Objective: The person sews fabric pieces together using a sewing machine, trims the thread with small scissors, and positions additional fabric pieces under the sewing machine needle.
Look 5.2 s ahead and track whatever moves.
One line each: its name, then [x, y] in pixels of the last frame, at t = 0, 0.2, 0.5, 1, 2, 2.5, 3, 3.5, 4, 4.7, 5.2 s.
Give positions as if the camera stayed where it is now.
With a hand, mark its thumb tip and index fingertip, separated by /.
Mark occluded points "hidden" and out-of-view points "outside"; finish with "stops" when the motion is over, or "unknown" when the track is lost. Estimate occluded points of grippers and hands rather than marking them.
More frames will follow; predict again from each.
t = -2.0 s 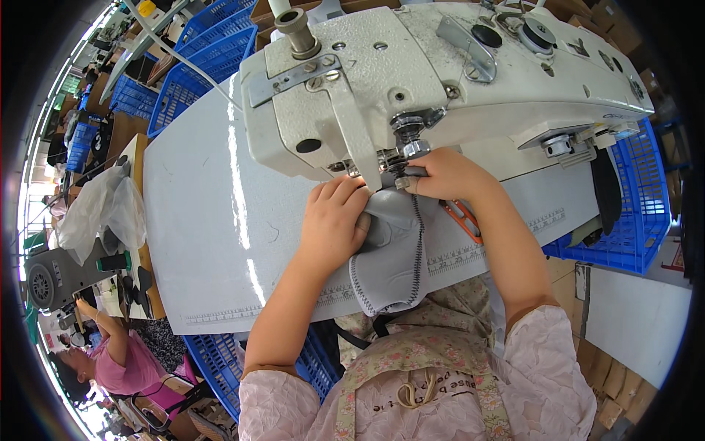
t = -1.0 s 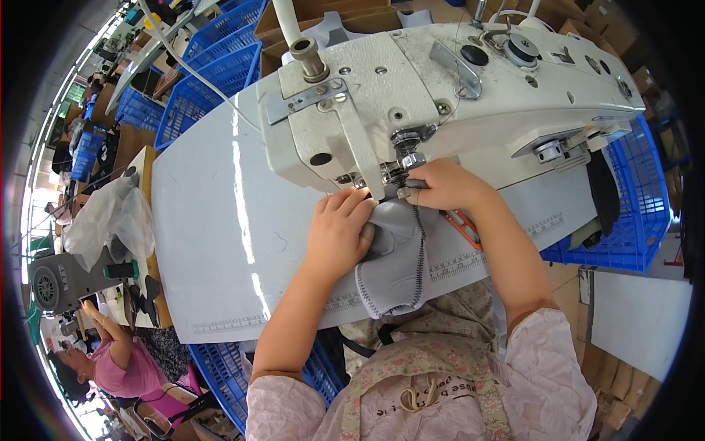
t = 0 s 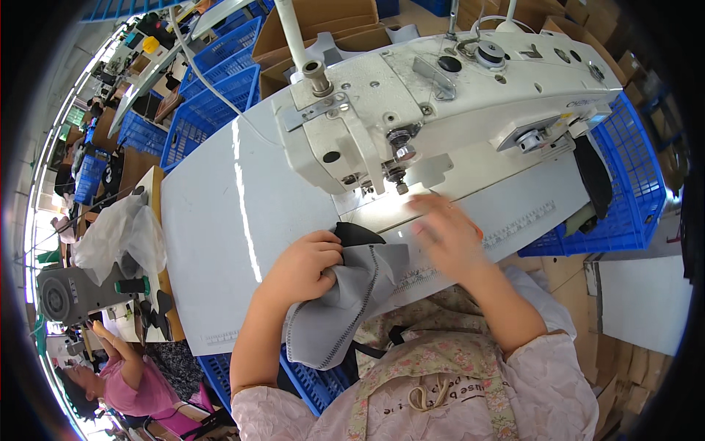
grey and black sewn fabric piece: [347, 289] [349, 290] [347, 290] [339, 303] [346, 303] [346, 302] [347, 317] [375, 335] [391, 352] [397, 357] [391, 362]
orange thread snips: [477, 232] [460, 207] [461, 208] [391, 231] [378, 229] [377, 229] [386, 236] [411, 309] [440, 335] [446, 343] [452, 354]
left hand: [326, 273]/[335, 265] [326, 273]/[336, 264] [325, 274]/[335, 267] [319, 289]/[325, 283] [321, 292]/[333, 281] [320, 290]/[332, 278] [321, 317]/[324, 304] [348, 339]/[352, 335] [365, 369]/[385, 364] [376, 379]/[395, 372] [362, 383]/[377, 376]
right hand: [414, 235]/[416, 207] [459, 213]/[463, 196] [455, 211]/[462, 205] [384, 240]/[385, 226] [362, 239]/[364, 243] [361, 240]/[366, 243] [379, 248]/[374, 244] [395, 333]/[390, 307] [431, 361]/[415, 338] [442, 372]/[426, 351] [452, 382]/[434, 359]

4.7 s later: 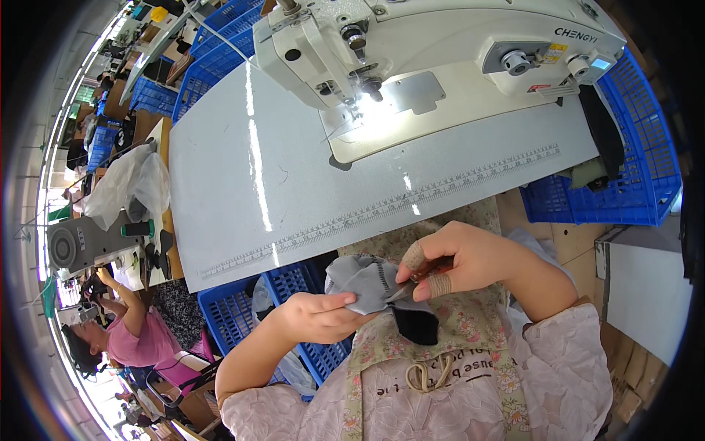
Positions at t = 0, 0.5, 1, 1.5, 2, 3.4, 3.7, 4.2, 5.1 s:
grey and black sewn fabric piece: [377, 289] [373, 297] [373, 297] [375, 298] [381, 296] [345, 262] [354, 275] [364, 283] [360, 281]
orange thread snips: [425, 272] [431, 283] [427, 293] [428, 291] [433, 273] [401, 194] [410, 227] [410, 249] [401, 244]
left hand: [353, 312]/[373, 306] [341, 317]/[357, 311] [346, 318]/[366, 315] [345, 317]/[367, 315] [348, 316]/[373, 313] [309, 271]/[324, 253] [320, 282]/[334, 268] [331, 290]/[344, 277] [327, 287]/[339, 272]
right hand: [417, 304]/[403, 279] [427, 315]/[409, 286] [421, 320]/[405, 294] [420, 320]/[409, 295] [426, 301]/[411, 273] [411, 211]/[401, 188] [420, 245]/[401, 217] [422, 263]/[407, 241] [447, 257]/[434, 242]

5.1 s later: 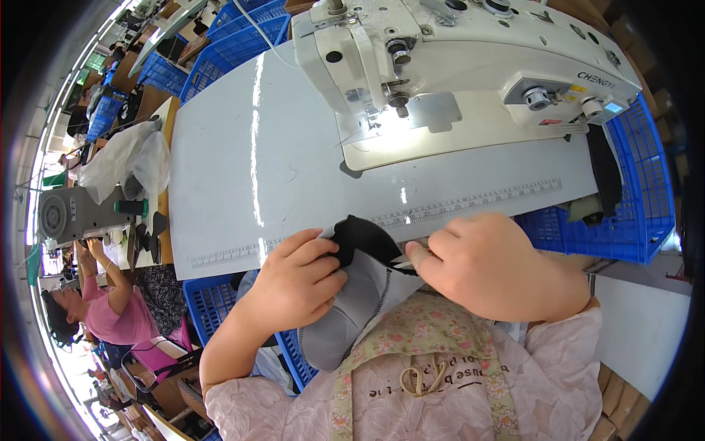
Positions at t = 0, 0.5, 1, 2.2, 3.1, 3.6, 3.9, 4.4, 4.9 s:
orange thread snips: [410, 258] [394, 266] [400, 267] [451, 156] [470, 153] stops
large black fabric panel: hidden hidden hidden hidden [258, 323] [264, 319] [236, 305] [133, 337] [253, 230]
right hand: [450, 275]/[440, 260] [444, 277]/[443, 275] [448, 279]/[445, 272] [440, 171]/[443, 151] [439, 175]/[437, 157] unknown

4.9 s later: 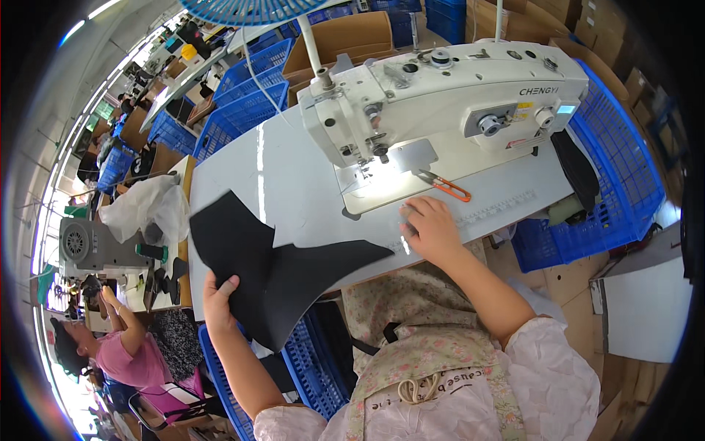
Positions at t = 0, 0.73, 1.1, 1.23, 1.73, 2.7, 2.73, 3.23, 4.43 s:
orange thread snips: [446, 186] [446, 186] [446, 186] [446, 186] [446, 186] [453, 187] [461, 183] [493, 167] [493, 167]
large black fabric panel: [270, 270] [224, 304] [215, 319] [218, 323] [241, 311] [290, 259] [291, 259] [311, 258] [332, 283]
left hand: [236, 280]/[228, 258] [175, 324]/[166, 292] [167, 337]/[158, 307] [169, 338]/[157, 306] [179, 313]/[174, 279] [244, 273]/[238, 249] [247, 273]/[240, 249] [277, 275]/[269, 255] [350, 243]/[348, 216]
right hand: [406, 227]/[405, 211] [369, 293]/[368, 278] [342, 295]/[337, 279] [318, 241]/[318, 220] [399, 270]/[403, 260] [458, 211]/[465, 186] [465, 206]/[473, 181] [386, 269]/[374, 243] [563, 167]/[566, 159]

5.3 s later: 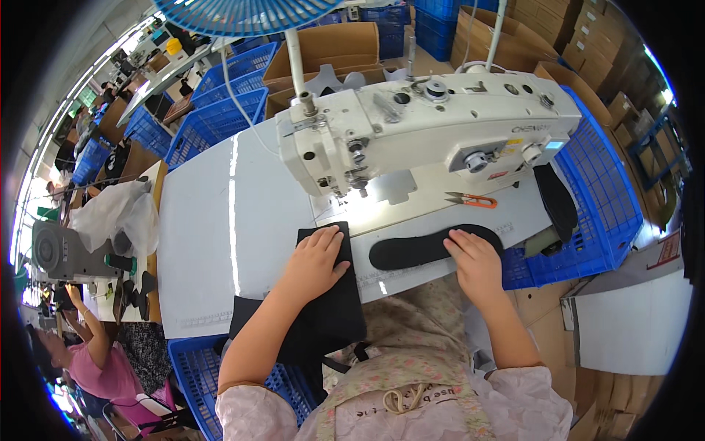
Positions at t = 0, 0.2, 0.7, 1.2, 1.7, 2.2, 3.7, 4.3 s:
orange thread snips: [474, 200] [474, 200] [474, 200] [474, 200] [474, 200] [474, 200] [494, 193] [490, 188]
large black fabric panel: [316, 314] [313, 316] [318, 307] [318, 305] [319, 298] stops
black sole-shaped fabric piece: [435, 247] [419, 237] [423, 222] [420, 214] [418, 209] [421, 206] [415, 206] [415, 206]
left hand: [344, 264]/[338, 234] [346, 264]/[341, 233] [345, 254]/[344, 222] [346, 255]/[347, 221] [346, 244]/[346, 211] [345, 239]/[344, 208] [348, 238]/[348, 209] [342, 238]/[342, 209]
right hand: [462, 257]/[451, 242] [437, 259]/[425, 241] [373, 232]/[366, 212] [367, 230]/[357, 217] [367, 221]/[363, 213] [363, 214]/[369, 211] [497, 205]/[505, 190] [493, 189]/[500, 177]

